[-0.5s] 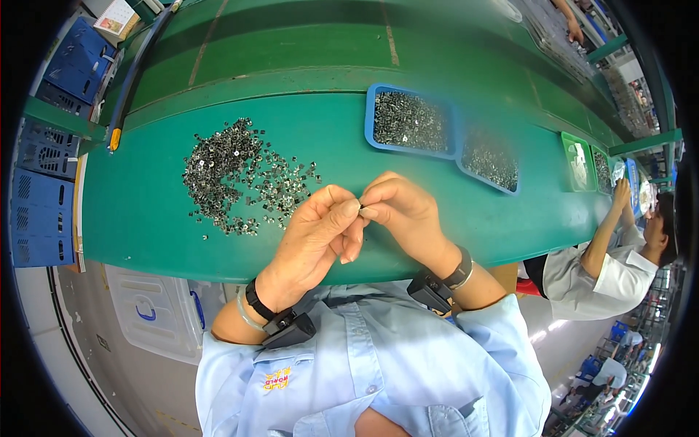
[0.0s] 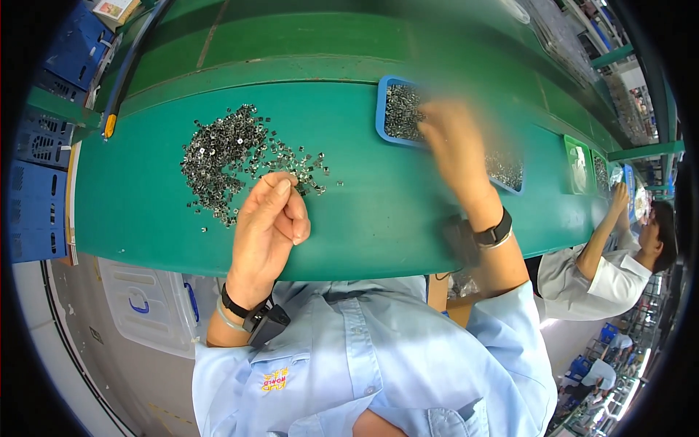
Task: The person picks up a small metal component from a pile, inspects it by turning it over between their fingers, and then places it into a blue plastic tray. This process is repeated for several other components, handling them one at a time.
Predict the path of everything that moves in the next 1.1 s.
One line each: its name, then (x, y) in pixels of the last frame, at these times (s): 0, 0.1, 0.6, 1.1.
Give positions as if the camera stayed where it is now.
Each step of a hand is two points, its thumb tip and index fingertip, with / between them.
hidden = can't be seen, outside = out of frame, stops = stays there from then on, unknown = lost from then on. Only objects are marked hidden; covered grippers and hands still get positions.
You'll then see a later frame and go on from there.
small metal component: hidden hidden (339, 197) (358, 201)
left hand: (280, 182)/(295, 181) (280, 187)/(295, 186) (321, 197)/(332, 200) (349, 202)/(359, 206)
right hand: (423, 127)/(422, 115) (396, 152)/(391, 137) (352, 199)/(348, 189) (365, 208)/(365, 195)

